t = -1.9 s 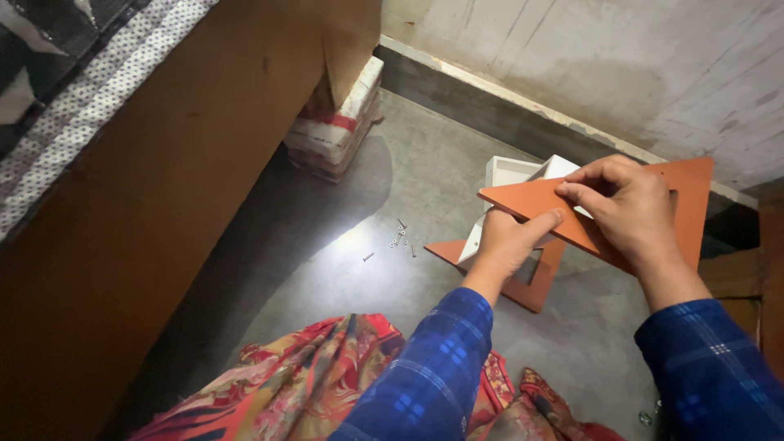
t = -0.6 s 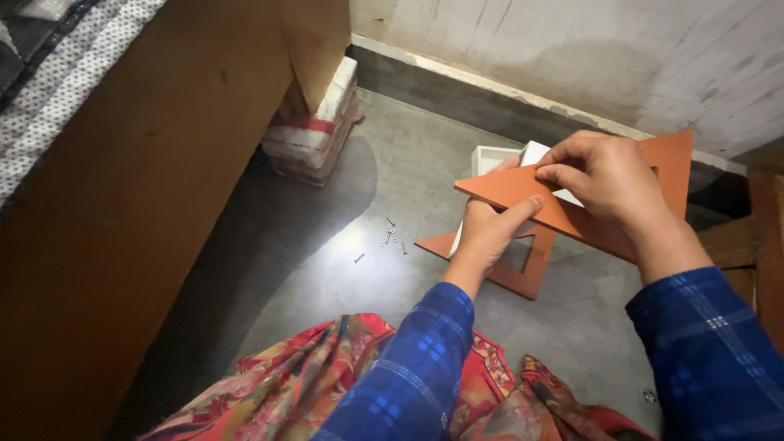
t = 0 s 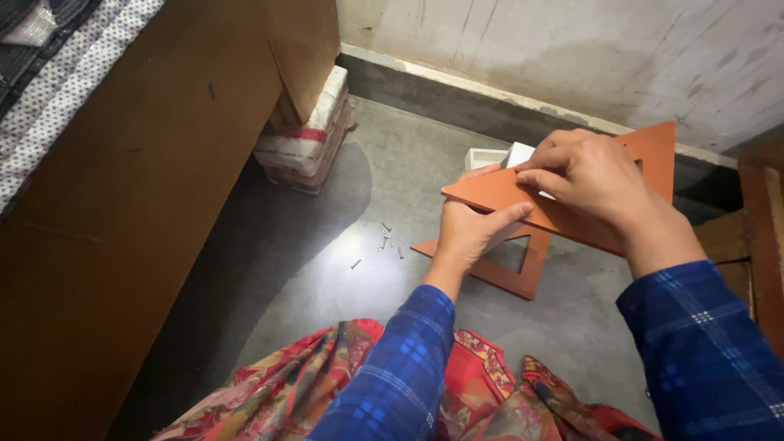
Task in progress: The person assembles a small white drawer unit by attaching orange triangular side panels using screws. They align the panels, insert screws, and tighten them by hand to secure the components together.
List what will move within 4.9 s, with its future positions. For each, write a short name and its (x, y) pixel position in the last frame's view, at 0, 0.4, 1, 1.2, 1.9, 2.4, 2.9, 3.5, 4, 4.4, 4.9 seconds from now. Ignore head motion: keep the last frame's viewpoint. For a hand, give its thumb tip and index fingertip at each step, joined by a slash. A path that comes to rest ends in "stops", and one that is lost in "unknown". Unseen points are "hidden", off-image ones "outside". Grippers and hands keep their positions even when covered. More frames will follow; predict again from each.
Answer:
white tray with attached orange side panel: (514, 159) (520, 157) (519, 156) (522, 155) (494, 188) (514, 139) (506, 181) (498, 199) (499, 197) (494, 203) (494, 203)
orange triangular side panel: (570, 202) (574, 205) (580, 203) (579, 202) (630, 224) (661, 202) (615, 233) (567, 272) (548, 279) stops
small metal screw: (518, 178) (524, 172) (524, 172) (530, 172) (614, 169) hidden hidden hidden (545, 261) stops
left hand: (526, 208)/(497, 167) (530, 207)/(502, 168) (530, 207)/(500, 166) (530, 204)/(501, 165) (599, 195)/(576, 158) (645, 181)/(626, 147) (588, 256)/(603, 230) (539, 289)/(564, 264) (530, 295)/(537, 242) (410, 235)/(408, 225) (381, 261)/(379, 258)
right hand: (530, 176)/(526, 169) (530, 167)/(535, 165) (525, 171)/(534, 164) (543, 156)/(553, 160) (615, 143)/(622, 170) (650, 126)/(649, 157) (600, 216)/(590, 231) (557, 273)/(557, 270) (569, 262)/(572, 260) (501, 193)/(501, 190) (410, 264)/(411, 260)

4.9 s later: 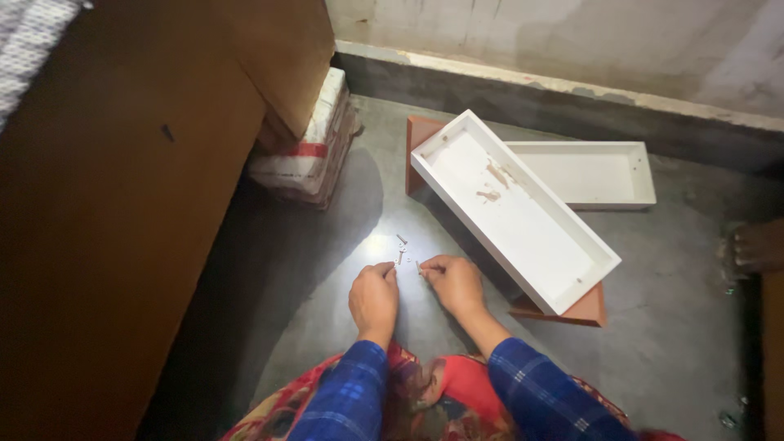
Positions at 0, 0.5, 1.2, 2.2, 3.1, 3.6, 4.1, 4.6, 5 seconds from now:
white tray with attached orange side panel: (514, 212) (514, 212) (514, 212) (493, 197) stops
tiny metal nut: hidden (403, 258) (393, 241) hidden hidden (568, 270) hidden hidden hidden
left hand: (392, 270)/(390, 265) (396, 272)/(398, 265) (400, 241)/(399, 230) (561, 317)/(561, 283) (585, 302)/(563, 283) stops
right hand: (423, 270)/(425, 265) (407, 266)/(409, 260) (395, 256)/(411, 262) (577, 263)/(576, 270) (576, 266)/(575, 265) (590, 259)/(566, 262) (571, 270)/(564, 273) stops

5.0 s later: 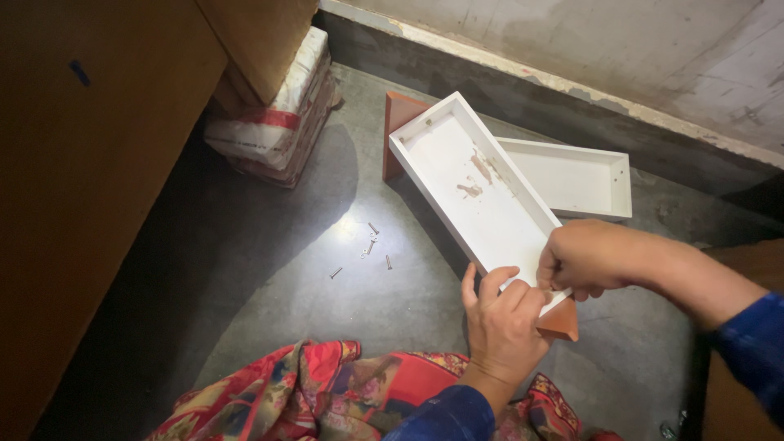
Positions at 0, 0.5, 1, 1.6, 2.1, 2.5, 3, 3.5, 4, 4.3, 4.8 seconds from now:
right hand: (553, 284)/(550, 290) (548, 281)/(549, 285) (546, 277)/(544, 280) (545, 277)/(543, 281) (544, 276)/(542, 281) (543, 272)/(540, 276) (543, 275)/(540, 277) (543, 276)/(543, 280) (558, 289)/(546, 292) (549, 299)/(543, 290) (548, 299)/(542, 286)

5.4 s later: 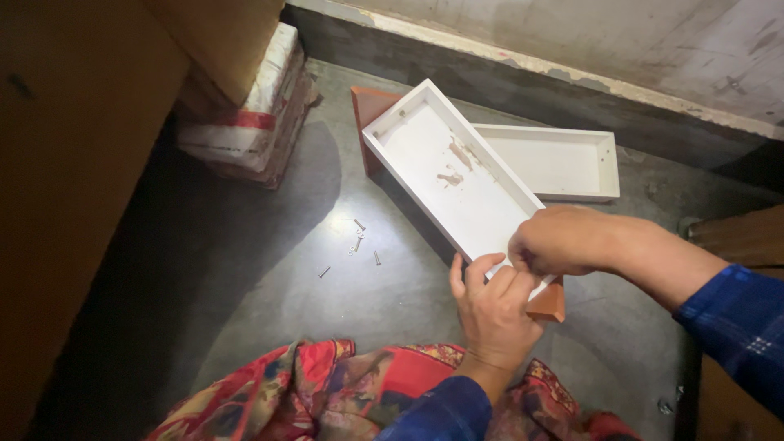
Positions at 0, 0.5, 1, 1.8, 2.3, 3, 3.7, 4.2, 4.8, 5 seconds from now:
white tray with attached orange side panel: (457, 186) (460, 186) (462, 187) (463, 185) (463, 186) (462, 186) (457, 186) (474, 193) stops
orange triangular side panel: (548, 301) (544, 303) (547, 305) (546, 304) (546, 303) (545, 302) (542, 306) (501, 317) stops
left hand: (543, 301)/(532, 283) (549, 305)/(537, 284) (546, 307)/(537, 287) (546, 309)/(533, 289) (544, 308)/(537, 284) (551, 306)/(534, 287) (541, 305)/(529, 283) (401, 253)/(398, 243) (370, 278)/(369, 249) (367, 275)/(370, 250)
right hand: (540, 275)/(532, 274) (537, 276)/(534, 274) (538, 276)/(535, 278) (549, 274)/(554, 271) (552, 272)/(555, 277) (549, 274)/(546, 274) (542, 272)/(544, 264) (402, 231)/(399, 224) (382, 261)/(385, 253) (382, 263)/(388, 257)

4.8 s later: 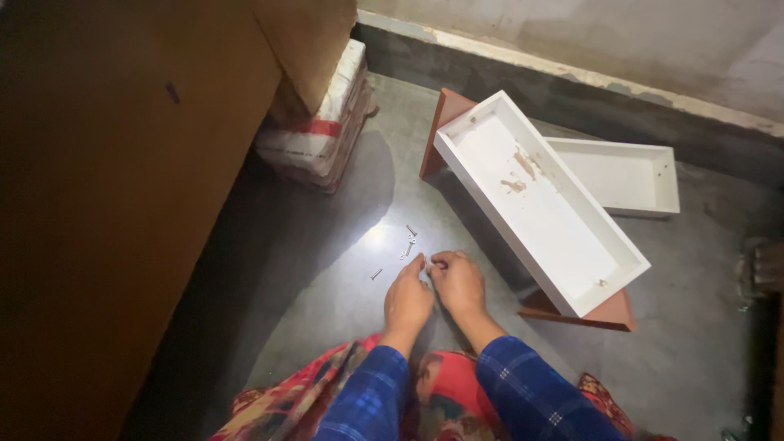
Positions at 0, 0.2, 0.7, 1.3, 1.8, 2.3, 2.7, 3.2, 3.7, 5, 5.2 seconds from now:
white tray with attached orange side panel: (540, 202) (540, 202) (540, 202) (565, 197) (564, 187) (567, 193) (568, 193) (566, 192) (573, 196) stops
orange triangular side panel: (594, 314) (594, 314) (594, 314) (662, 351) (658, 319) (653, 315) (651, 308) (640, 302) (643, 303) (630, 313) (630, 313)
small metal screw: (430, 263) (431, 263) (428, 253) (750, 187) (592, 308) (586, 304) (590, 300) (589, 297) (592, 298) hidden hidden
left hand: (420, 282)/(420, 254) (418, 279)/(420, 255) (422, 254)/(421, 245) (590, 276)/(610, 262) (592, 286)/(587, 280) (587, 288)/(587, 283) (581, 293)/(585, 285) (577, 288)/(586, 282) (590, 290)/(595, 284) (400, 265)/(395, 252) (404, 264)/(399, 254)
right hand: (432, 266)/(435, 259) (432, 268)/(437, 263) (430, 251)/(437, 253) (745, 205)/(736, 195) (597, 312)/(587, 306) (592, 302)/(584, 294) (596, 299)/(590, 291) (599, 300)/(594, 289) (600, 300)/(598, 292) (430, 264)/(427, 256) (419, 265)/(415, 255)

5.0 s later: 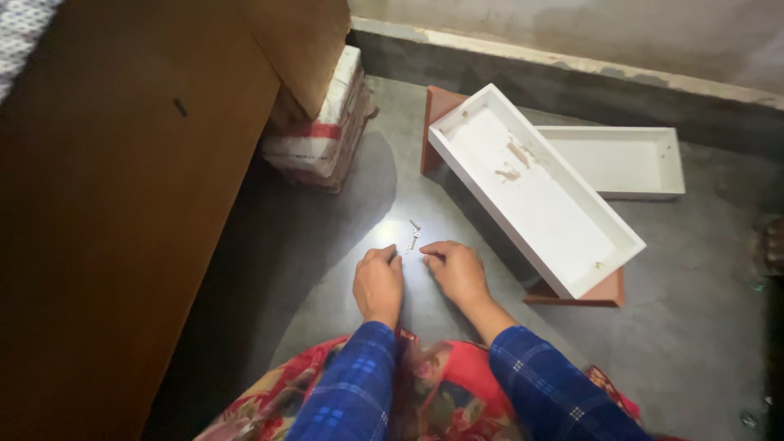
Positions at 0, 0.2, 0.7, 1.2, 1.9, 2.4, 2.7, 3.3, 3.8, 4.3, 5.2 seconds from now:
white tray with attached orange side panel: (535, 190) (535, 190) (535, 190) (535, 190) (535, 190) (535, 190) (535, 190) (535, 178) (511, 175) (512, 140) (623, 200)
orange triangular side panel: (594, 293) (594, 293) (594, 293) (594, 293) (594, 293) (594, 293) (594, 293) (589, 273) (561, 273) (509, 258) (487, 254)
tiny metal nut: (408, 254) (408, 254) (410, 254) (411, 243) (634, 197) (629, 237) (607, 206) hidden hidden hidden (513, 255)
left hand: (397, 259)/(392, 248) (401, 259)/(397, 250) (404, 257)/(399, 261) (409, 250)/(406, 250) (637, 207)/(621, 198) (628, 241)/(608, 229) (591, 247)/(549, 257) (616, 277)/(514, 265) (599, 257)/(500, 245) (515, 247)/(466, 208) (489, 185)/(484, 175)
right hand: (426, 257)/(423, 250) (416, 258)/(412, 250) (415, 254)/(412, 247) (416, 247)/(411, 237) (626, 177)/(607, 181) (631, 221)/(626, 227) (607, 199)/(603, 204) (589, 214)/(584, 204) (569, 223)/(569, 211) (545, 215)/(545, 210) (513, 247)/(534, 241)

